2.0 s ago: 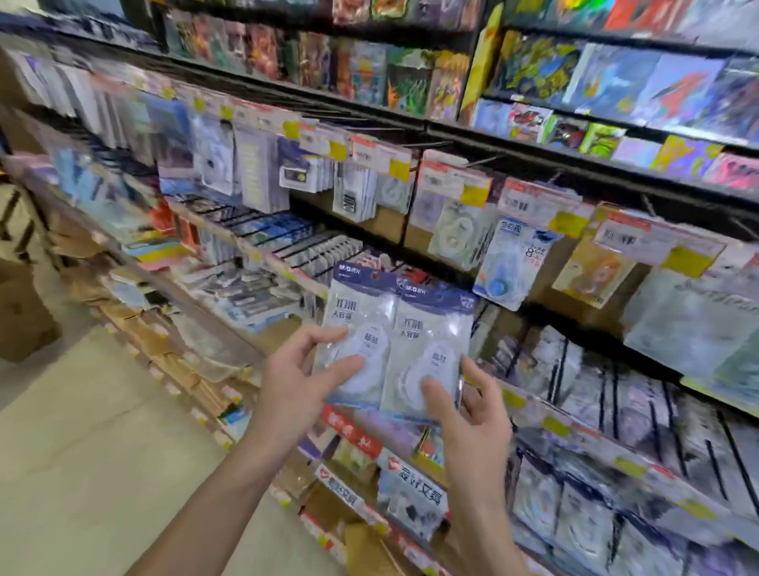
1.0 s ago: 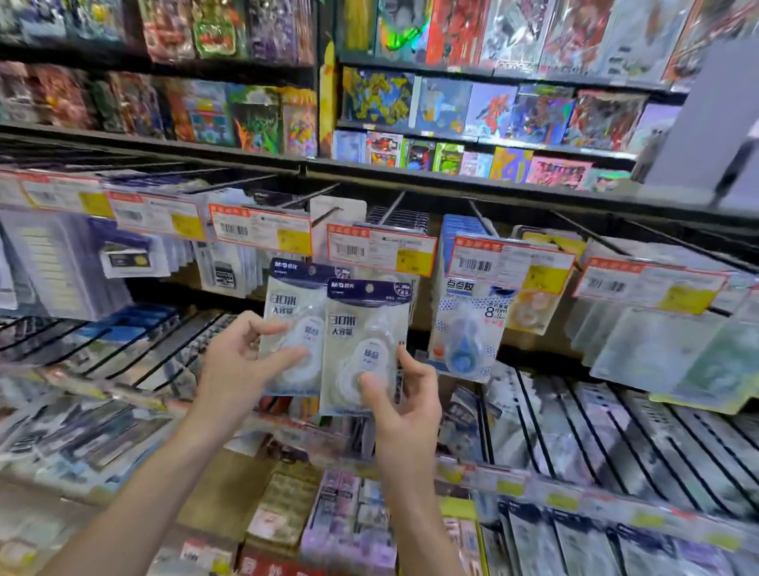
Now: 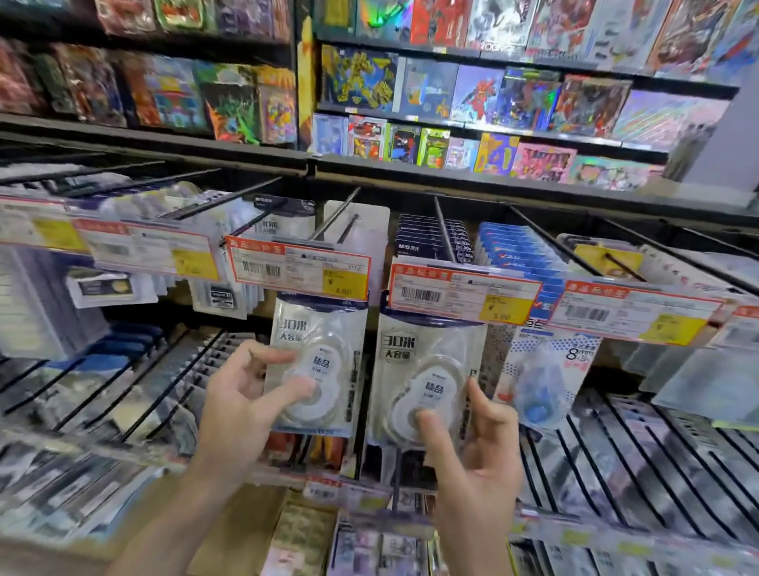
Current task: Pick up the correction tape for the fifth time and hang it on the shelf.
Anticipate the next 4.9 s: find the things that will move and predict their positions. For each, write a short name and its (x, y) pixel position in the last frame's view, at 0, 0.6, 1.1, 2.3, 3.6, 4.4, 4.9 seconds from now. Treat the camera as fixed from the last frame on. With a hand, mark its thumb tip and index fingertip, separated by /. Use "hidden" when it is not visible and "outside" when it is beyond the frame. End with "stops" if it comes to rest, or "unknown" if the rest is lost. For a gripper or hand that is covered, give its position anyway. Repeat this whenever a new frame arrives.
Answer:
white correction tape pack with navy header: (427, 374) (422, 362) (433, 379) (434, 376) (421, 341) (416, 322) hidden
white correction tape pack with navy header: (312, 362) (328, 360) (334, 366) (296, 411) (313, 429) (352, 427) (397, 404)
left hand: (315, 381)/(297, 366) (326, 378)/(313, 361) (328, 369)/(319, 359) (297, 455)/(272, 386) (318, 493)/(279, 417) (367, 478)/(328, 402) (405, 457)/(382, 398)
right hand: (432, 407)/(457, 388) (421, 392)/(460, 359) (426, 422)/(473, 388) (441, 405)/(481, 367) (422, 364)/(447, 353) (419, 337)/(443, 326) (429, 443)/(441, 439)

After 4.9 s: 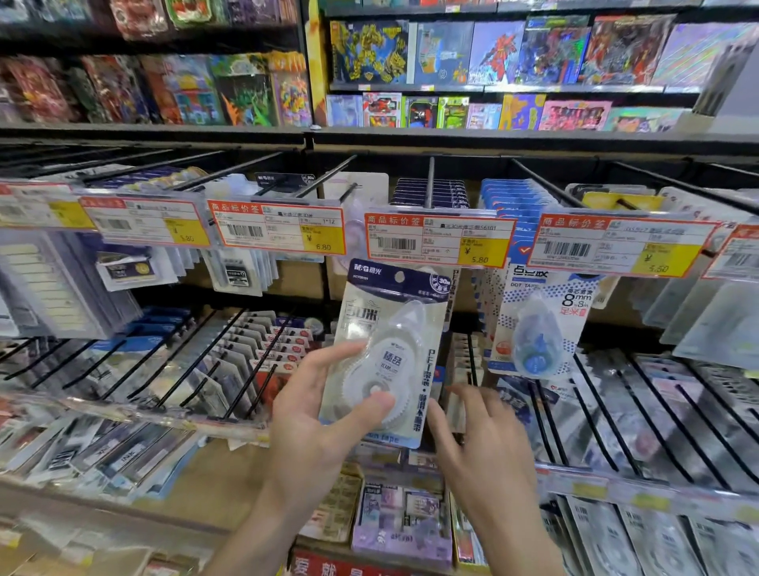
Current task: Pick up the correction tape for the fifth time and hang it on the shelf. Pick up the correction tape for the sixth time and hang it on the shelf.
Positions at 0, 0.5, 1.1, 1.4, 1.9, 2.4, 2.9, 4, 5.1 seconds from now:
white correction tape pack with navy header: (385, 353) (411, 351) (418, 319) (417, 312) (421, 325) (419, 318) (419, 299) (416, 284) hidden
left hand: (393, 400)/(371, 348) (418, 405)/(394, 350) (419, 337)/(396, 304) (420, 329)/(397, 294) (422, 361)/(400, 319) (421, 340)/(402, 304) (421, 321)/(396, 296) (403, 331)/(376, 287) outside
right hand: (430, 396)/(447, 395) (426, 434)/(452, 408) (406, 438)/(451, 417) (409, 438)/(451, 418) (408, 439)/(452, 417) (409, 430)/(453, 450) (413, 432)/(454, 425) (425, 438)/(464, 407) outside

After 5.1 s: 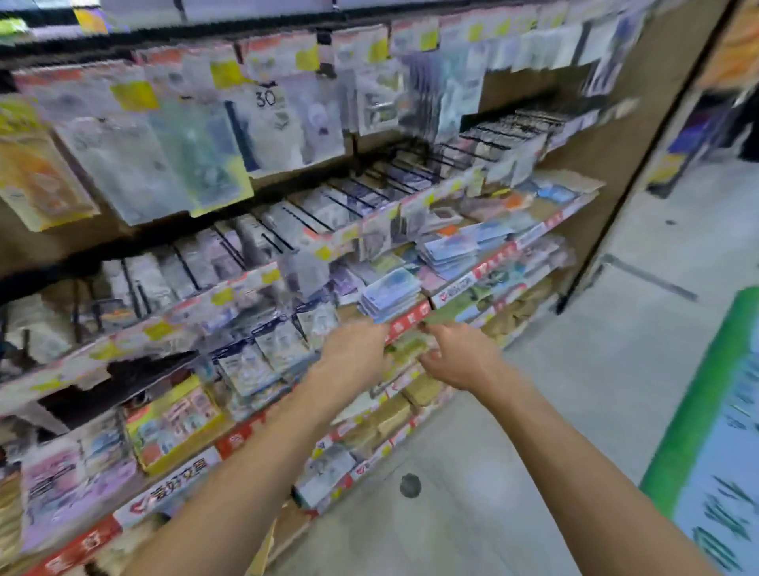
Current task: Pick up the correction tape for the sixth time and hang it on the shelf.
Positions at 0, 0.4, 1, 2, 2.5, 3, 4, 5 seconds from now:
white correction tape pack with navy header: hidden hidden (521, 224) (521, 224) (520, 222) (547, 206) (562, 198) (550, 250)
white correction tape pack with navy header: hidden hidden hidden hidden hidden (522, 221) (532, 213) (538, 266)
left hand: (386, 351)/(380, 334) (519, 300)/(505, 288) (556, 232)/(545, 229) (544, 217)/(535, 221) (549, 224)/(535, 224) (537, 220)/(519, 228) (549, 210)/(522, 214) (553, 266)/(532, 266)
right hand: (419, 351)/(425, 327) (550, 313)/(555, 299) (573, 247)/(570, 244) (542, 218)/(532, 213) (531, 219)/(514, 215) (556, 208)/(545, 201) (571, 199)/(564, 197) (562, 253)/(552, 246)

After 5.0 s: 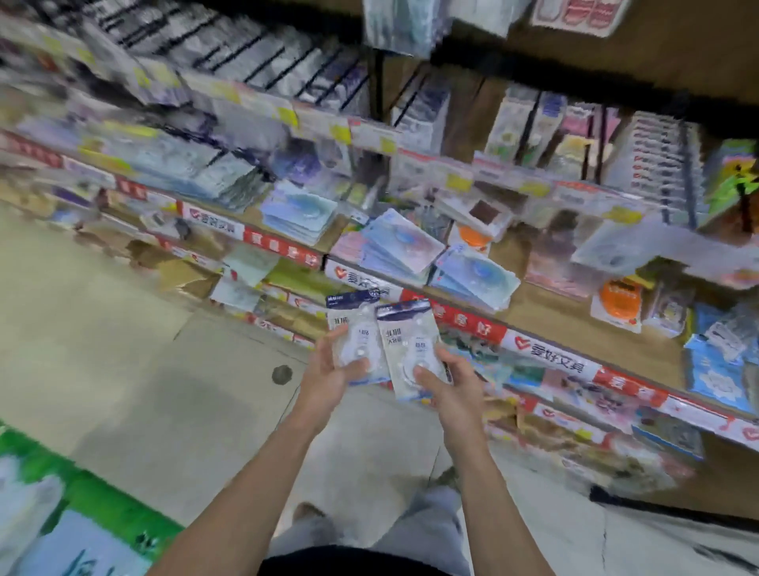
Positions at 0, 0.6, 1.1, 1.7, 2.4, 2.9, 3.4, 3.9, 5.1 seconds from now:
white correction tape pack with navy header: (412, 348) outside outside outside outside outside outside outside outside
white correction tape pack with navy header: (356, 336) outside outside outside outside outside outside outside outside
left hand: (372, 360)/(354, 329) outside outside outside outside outside outside outside outside
right hand: (413, 369)/(428, 351) (5, 366)/(32, 339) outside outside outside outside outside outside outside

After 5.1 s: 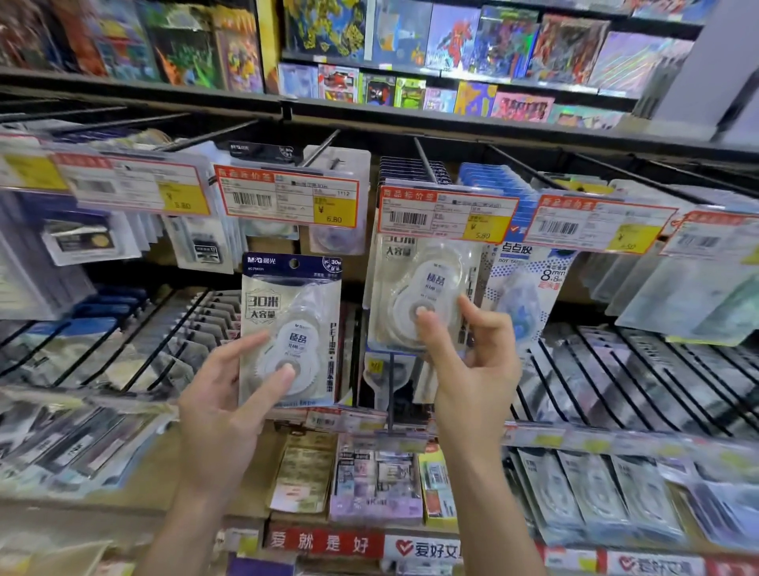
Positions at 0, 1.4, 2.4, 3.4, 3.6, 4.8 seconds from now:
white correction tape pack with navy header: (422, 283) (408, 267) (401, 256) hidden hidden hidden
white correction tape pack with navy header: (289, 330) (306, 340) (352, 347) (417, 297) (415, 305) (423, 278)
left hand: (294, 375)/(278, 334) (308, 380)/(288, 341) (344, 393)/(335, 344) (416, 329)/(402, 291) (413, 339)/(400, 299) (418, 299)/(406, 262)
right hand: (426, 313)/(450, 312) (407, 295)/(424, 287) (417, 373)/(426, 357) (435, 400)/(460, 391) stops

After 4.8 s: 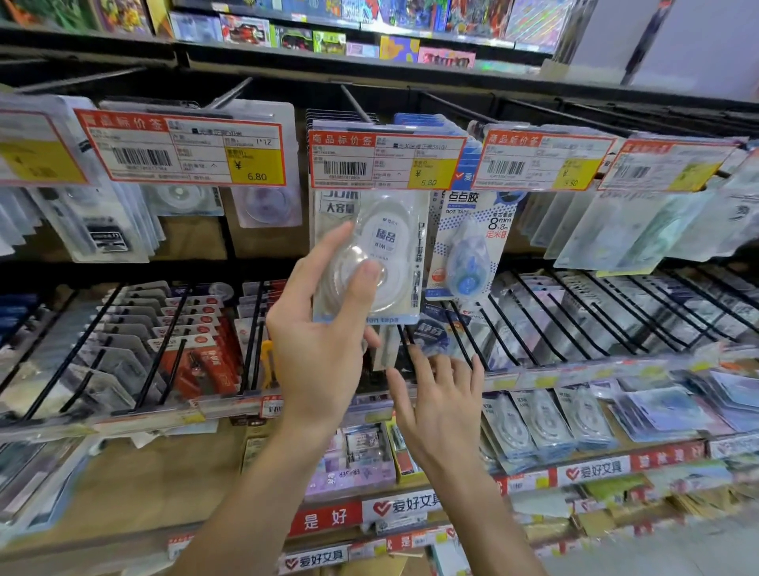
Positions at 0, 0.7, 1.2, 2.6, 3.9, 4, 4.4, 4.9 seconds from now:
white correction tape pack with navy header: (370, 238) (361, 267) (367, 267) (377, 244) (355, 242) stops
left hand: (368, 262)/(349, 221) (361, 301)/(340, 263) (365, 297)/(340, 259) (372, 255)/(347, 223) (349, 256)/(321, 261) (352, 254)/(326, 266) (348, 271)/(314, 263) (460, 415)/(450, 384)
right hand: (397, 364)/(419, 352) (397, 364)/(419, 351) (397, 366)/(419, 355) (396, 369)/(417, 354) (397, 365)/(420, 353) (398, 365)/(420, 351) (398, 368)/(418, 350) (477, 446)/(480, 405)

